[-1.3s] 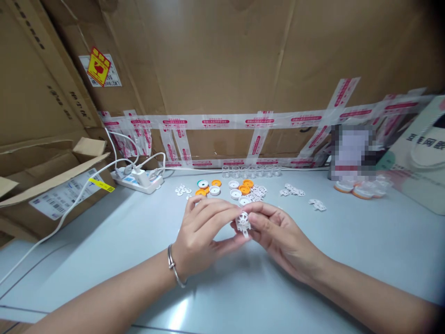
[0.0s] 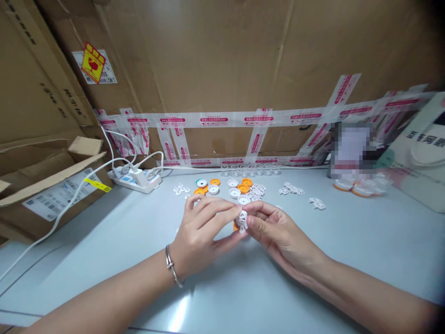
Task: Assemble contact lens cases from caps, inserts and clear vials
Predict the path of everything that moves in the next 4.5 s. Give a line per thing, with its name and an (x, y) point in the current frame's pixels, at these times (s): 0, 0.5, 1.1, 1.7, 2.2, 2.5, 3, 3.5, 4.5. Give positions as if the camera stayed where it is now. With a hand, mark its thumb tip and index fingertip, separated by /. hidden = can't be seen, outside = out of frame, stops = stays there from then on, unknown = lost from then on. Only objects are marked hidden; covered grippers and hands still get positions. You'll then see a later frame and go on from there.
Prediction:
white lens basket insert: (243, 220) (241, 218) (246, 218) (243, 216) (239, 217) (246, 202) (245, 207) (240, 208) (241, 224)
left hand: (241, 228)/(244, 213) (238, 227)/(241, 214) (242, 229)/(243, 213) (246, 229)/(246, 210) (241, 225)/(244, 210) (237, 224)/(233, 197) (243, 229)/(242, 213) (241, 216)/(241, 214) (245, 238)/(238, 226)
right hand: (246, 219)/(244, 213) (242, 223)/(243, 215) (241, 224)/(245, 217) (243, 216)/(244, 212) (243, 214)/(238, 212) (250, 201)/(244, 189) (245, 205)/(248, 205) (244, 207)/(241, 201) (244, 228)/(236, 226)

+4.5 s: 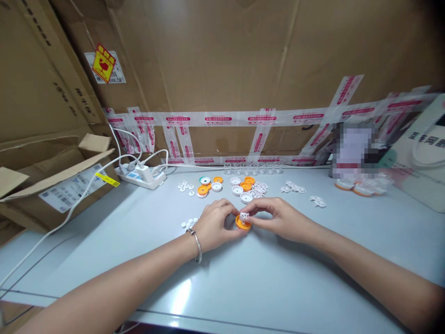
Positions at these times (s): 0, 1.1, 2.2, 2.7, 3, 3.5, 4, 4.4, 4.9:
clear plastic vial: (280, 170) (280, 170) (280, 170) (280, 170) (280, 170) (281, 168) (248, 196) (242, 203) (241, 210)
left hand: (247, 231)/(241, 220) (244, 235)/(244, 219) (235, 225)/(240, 220) (242, 227)/(241, 218) stops
right hand: (248, 221)/(240, 219) (252, 203)/(245, 195) (247, 232)/(240, 224) (244, 231)/(237, 220) (259, 207)/(251, 194) (279, 162)/(276, 158) (251, 206)/(248, 194) (244, 218)/(240, 206) (243, 221)/(235, 211)

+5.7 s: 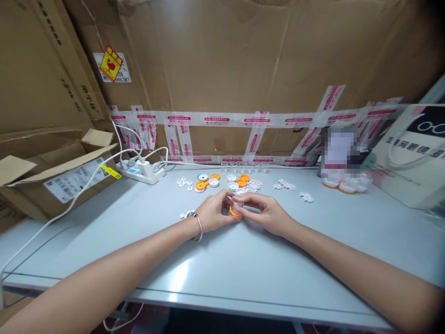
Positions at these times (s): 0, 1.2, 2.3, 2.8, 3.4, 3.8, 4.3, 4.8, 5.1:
white lens basket insert: (236, 206) hidden (235, 196) (235, 194) (233, 203) (232, 206) (230, 209) (239, 195) (238, 195)
orange and white case cap: (236, 212) (234, 212) (239, 203) (238, 200) (245, 204) (243, 206) (240, 210) (243, 201) (242, 201)
clear plastic vial: (237, 202) (234, 202) (233, 193) (233, 191) (231, 203) (229, 205) (227, 209) (237, 191) (236, 192)
left hand: (240, 221)/(238, 200) (239, 220)/(237, 202) (241, 211)/(240, 193) (242, 208)/(241, 197) (241, 213)/(245, 198) (239, 215)/(244, 200) (237, 217)/(241, 207) (246, 205)/(238, 201) (244, 207)/(242, 204)
right hand: (240, 211)/(235, 205) (239, 211)/(234, 209) (245, 211)/(240, 192) (244, 198)/(234, 196) (246, 208)/(244, 201) (244, 209)/(241, 203) (241, 206)/(238, 209) (249, 200)/(242, 199) (248, 199)/(240, 198)

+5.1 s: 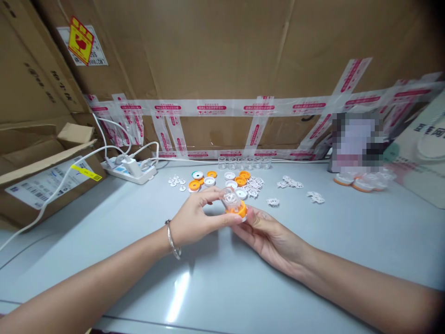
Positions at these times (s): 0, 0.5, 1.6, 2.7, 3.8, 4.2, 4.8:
white lens basket insert: (233, 202) (232, 205) (240, 201) (357, 180) hidden hidden hidden
orange and white case cap: (238, 211) (236, 215) (236, 211) (357, 186) (360, 188) stops
clear plastic vial: (231, 199) (230, 202) (240, 197) (361, 176) (366, 177) stops
left hand: (241, 219)/(238, 214) (239, 224)/(235, 221) (237, 219)/(242, 201) (236, 233)/(244, 222) (194, 171)/(201, 172) (171, 204)/(174, 202) (180, 186)/(182, 188)
right hand: (246, 209)/(235, 206) (242, 210)/(233, 212) (241, 209)/(231, 203) (346, 188)/(350, 179) (339, 172)/(344, 183) (270, 202)/(281, 216) (279, 198)/(285, 213)

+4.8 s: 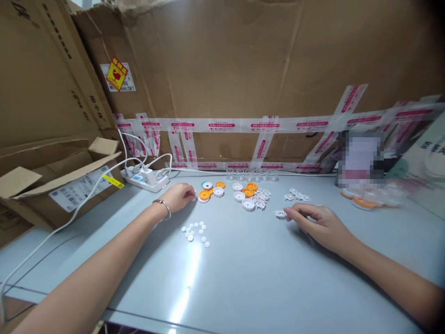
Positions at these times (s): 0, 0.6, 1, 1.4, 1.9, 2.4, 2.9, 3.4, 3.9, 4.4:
small white gear: (194, 198) (221, 215) (243, 228) (243, 228) hidden hidden hidden hidden hidden hidden
orange round cap: (204, 195) (204, 195) (204, 195) (205, 194) (243, 222) (247, 227) (238, 224) stops
left hand: (193, 196)/(194, 198) (243, 229)/(246, 233) (217, 198)/(217, 196) (209, 198)/(206, 198) (247, 231)/(247, 216) (251, 236)/(253, 223) (239, 233)/(245, 221) (167, 203)/(167, 204) (169, 209)/(168, 208) (169, 205)/(168, 206)
right hand: (286, 210)/(292, 225) (282, 211)/(287, 225) (286, 211)/(290, 225) (286, 212)/(291, 226) (284, 211)/(289, 226) (280, 213)/(286, 228) (279, 213)/(284, 227) (273, 218)/(278, 233) stops

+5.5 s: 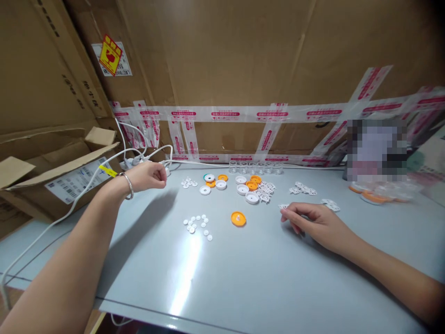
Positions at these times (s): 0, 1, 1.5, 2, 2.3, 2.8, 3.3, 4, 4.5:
left hand: (165, 185)/(163, 183) (173, 180)/(172, 179) (167, 164)/(165, 164) (166, 170)/(165, 169) (168, 167)/(165, 167) (198, 180)/(200, 184) (240, 227)/(248, 233) (242, 236)/(245, 236) (240, 224)/(241, 226)
right hand: (281, 210)/(287, 226) (281, 211)/(287, 226) (281, 211)/(287, 226) (280, 212)/(290, 229) (278, 213)/(289, 229) (276, 216)/(284, 232) (251, 227)/(250, 236) (244, 231)/(250, 233) (244, 221)/(247, 224)

